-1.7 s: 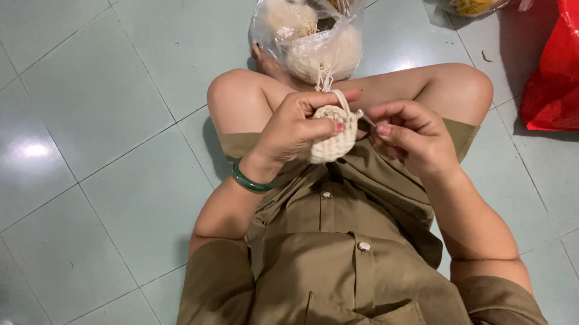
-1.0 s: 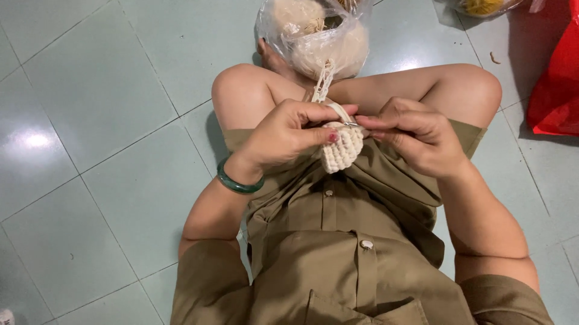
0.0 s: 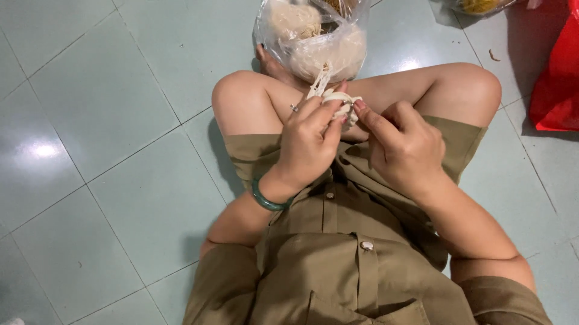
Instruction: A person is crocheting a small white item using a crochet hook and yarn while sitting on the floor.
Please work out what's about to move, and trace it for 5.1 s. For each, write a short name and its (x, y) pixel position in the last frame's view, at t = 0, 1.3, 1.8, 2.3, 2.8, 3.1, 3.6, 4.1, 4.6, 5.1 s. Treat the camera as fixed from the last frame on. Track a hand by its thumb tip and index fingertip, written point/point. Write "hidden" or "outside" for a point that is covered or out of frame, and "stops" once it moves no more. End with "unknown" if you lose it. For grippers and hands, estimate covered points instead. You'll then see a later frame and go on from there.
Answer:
small white crocheted piece: (344, 110) (350, 132) (338, 167) (340, 130) (323, 133) (331, 136) (330, 133) (339, 109) (345, 122) (331, 122)
metal crochet hook: (356, 108) (370, 113) (363, 169) (360, 94) (369, 111) (375, 122) (355, 126) (353, 102) (352, 112) (352, 121)
white working yarn: (335, 96) (345, 102) (352, 131) (332, 78) (336, 89) (346, 96) (341, 103) (338, 95) (331, 92) (334, 100)
left hand: (345, 117)/(348, 101) (351, 132)/(355, 119) (365, 204)/(380, 130) (349, 116)/(356, 98) (342, 126)/(348, 75) (346, 132)/(361, 90) (334, 129)/(351, 120) (335, 113)/(352, 79) (352, 129)/(346, 84) (329, 127)/(345, 114)
right hand: (379, 119)/(359, 108) (379, 124)/(369, 102) (404, 182)/(374, 161) (367, 108)/(375, 86) (378, 107)/(377, 114) (390, 128)/(379, 111) (393, 139)/(364, 125) (376, 112)/(362, 99) (361, 112)/(357, 111) (385, 130)/(364, 118)

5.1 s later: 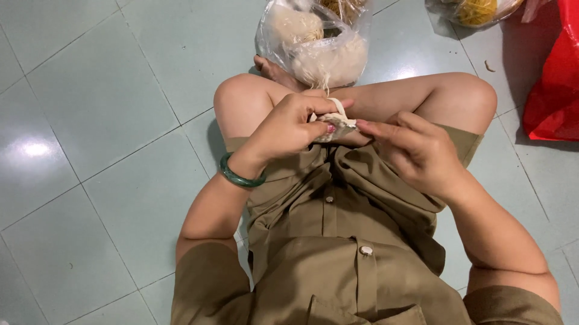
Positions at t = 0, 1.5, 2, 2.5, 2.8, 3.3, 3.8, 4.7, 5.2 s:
small white crocheted piece: (334, 127) hidden hidden (483, 98) (398, 134) (368, 150) (356, 146) (351, 139) (335, 145)
metal crochet hook: (355, 127) hidden hidden (542, 70) (423, 99) (388, 122) (366, 139) (372, 111) (380, 125)
white working yarn: (337, 106) (398, 103) (414, 29) (386, 94) (433, 132) (370, 101) (361, 112) (348, 92) (348, 103)
left hand: (331, 132)/(348, 119) (294, 142)/(285, 142) (233, 40)/(231, 41) (349, 41)/(360, 27) (380, 119)/(384, 100) (349, 145)/(363, 129) (346, 141)/(364, 120) (366, 127)/(360, 80) (352, 139)/(359, 98)

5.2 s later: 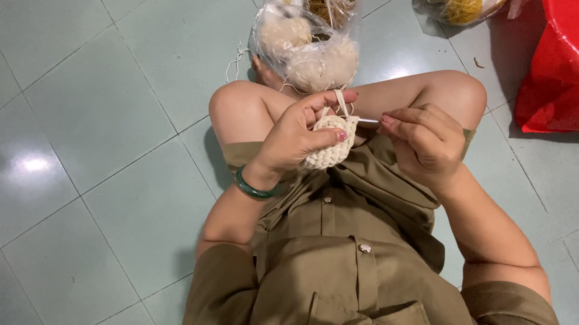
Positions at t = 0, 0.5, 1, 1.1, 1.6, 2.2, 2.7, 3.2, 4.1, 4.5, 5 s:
small white crocheted piece: (329, 143) (319, 158) (341, 141) (341, 141) (335, 142) (343, 114) (338, 129) (335, 123) (346, 132) (333, 136) (346, 142)
metal crochet hook: (372, 121) (372, 139) (362, 124) (362, 127) (354, 131) (352, 108) (359, 117) (366, 127) (361, 113) (370, 125) (370, 131)
white working yarn: (340, 100) (345, 119) (346, 104) (345, 107) (343, 111) (339, 100) (335, 96) (345, 103) (338, 94) (339, 100) (349, 108)
left hand: (345, 136)/(351, 95) (334, 147)/(355, 113) (352, 142)/(353, 101) (349, 138)/(351, 108) (346, 131)/(348, 108) (348, 117)/(347, 96) (344, 127)/(343, 84) (349, 133)/(358, 106) (350, 127)/(347, 107) (338, 133)/(348, 107) (352, 143)/(358, 110)
right hand: (381, 115)/(387, 125) (385, 139)/(389, 137) (378, 133)/(369, 120) (377, 135)/(369, 123) (390, 130)/(363, 127) (374, 121)/(358, 114) (371, 118)/(359, 113) (379, 132)/(365, 120) (374, 121)/(377, 112) (383, 123)/(379, 124) (381, 139)/(372, 124)

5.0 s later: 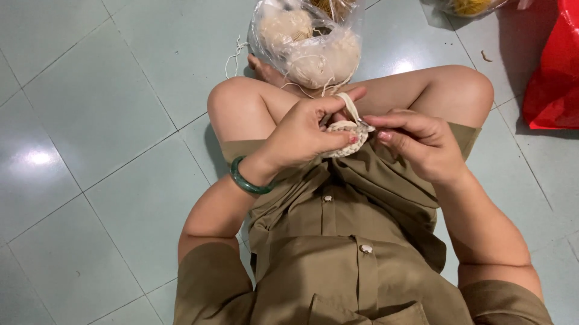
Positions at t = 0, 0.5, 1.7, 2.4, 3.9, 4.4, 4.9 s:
small white crocheted piece: (346, 140) (339, 129) (337, 132) (317, 100) (343, 144) (334, 122) (346, 133)
metal crochet hook: (371, 128) (358, 120) (358, 127) (370, 122) (360, 135) (375, 125) (374, 128)
left hand: (352, 141)/(359, 107) (348, 129)/(357, 104) (338, 131)/(354, 102) (364, 123)/(369, 104) (338, 141)/(357, 126) (344, 128)/(357, 103) (346, 134)/(343, 117)
right hand: (383, 136)/(373, 121) (393, 128)/(363, 118) (386, 132)/(367, 122) (379, 126)/(374, 114) (400, 143)/(372, 132) (383, 127)/(364, 110) (375, 121)/(369, 123)

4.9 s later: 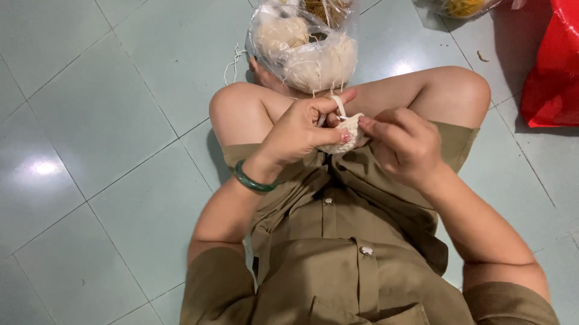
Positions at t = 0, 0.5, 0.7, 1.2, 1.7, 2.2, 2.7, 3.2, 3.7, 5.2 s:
small white crocheted piece: (343, 135) (340, 125) (346, 135) (340, 129) (349, 125) (332, 145) (346, 142) (345, 138) (326, 101) (343, 130)
metal crochet hook: (370, 129) (369, 131) (373, 129) (359, 125) (366, 103) (366, 120) (367, 127) (359, 133) (358, 114) hidden
white working yarn: (339, 105) (348, 108) (352, 112) (343, 100) (343, 94) (339, 101) (353, 108) (349, 112) (342, 103) (348, 114)
left hand: (344, 136)/(340, 119) (347, 136)/(358, 124) (354, 144)/(360, 128) (350, 144)/(356, 117) (359, 121)/(360, 107) (343, 139)/(336, 131) (353, 145)/(356, 135) (343, 137)/(357, 125) (347, 122)/(351, 110) (358, 144)/(359, 125)
right hand: (372, 122)/(365, 124) (387, 135)/(368, 126) (382, 135)/(370, 120) (384, 135)/(368, 122) (374, 120)/(377, 103) (378, 118)/(377, 121) (384, 138)/(372, 120) (399, 143)/(371, 129) (386, 130)/(369, 119) (375, 135)/(362, 122)

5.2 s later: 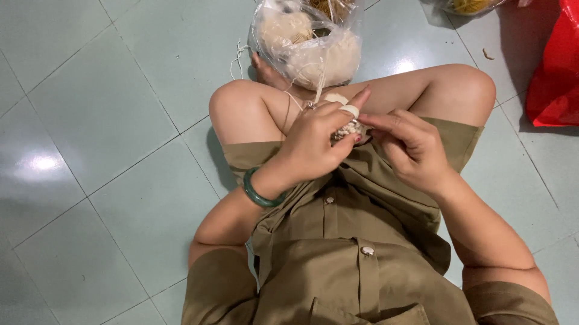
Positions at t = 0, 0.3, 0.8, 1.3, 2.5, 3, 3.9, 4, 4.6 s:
small white crocheted piece: (345, 126) (348, 130) (336, 141) (344, 144) (343, 121) (338, 140) (349, 131) (346, 126) (355, 125)
metal crochet hook: hidden (368, 126) (363, 124) (370, 136) (364, 116) (361, 125) (362, 114) (362, 113) (372, 120)
white working yarn: (350, 110) (348, 105) (335, 106) (351, 117) (347, 108) (344, 108) (342, 104) (338, 98) (354, 113)
left hand: (361, 140)/(362, 121) (363, 129)/(359, 99) (352, 136)/(349, 94) (353, 149)/(366, 125) (356, 130)/(359, 109) (340, 140)/(339, 139) (336, 136)/(353, 115) (337, 133)/(351, 99) (366, 130)/(366, 95)
right hand: (378, 131)/(365, 118) (374, 127)/(371, 114) (368, 125)/(372, 121) (382, 140)/(370, 129) (375, 129)/(372, 121) (387, 131)/(368, 119) (388, 130)/(365, 109) (390, 130)/(367, 109) (381, 123)/(377, 110)

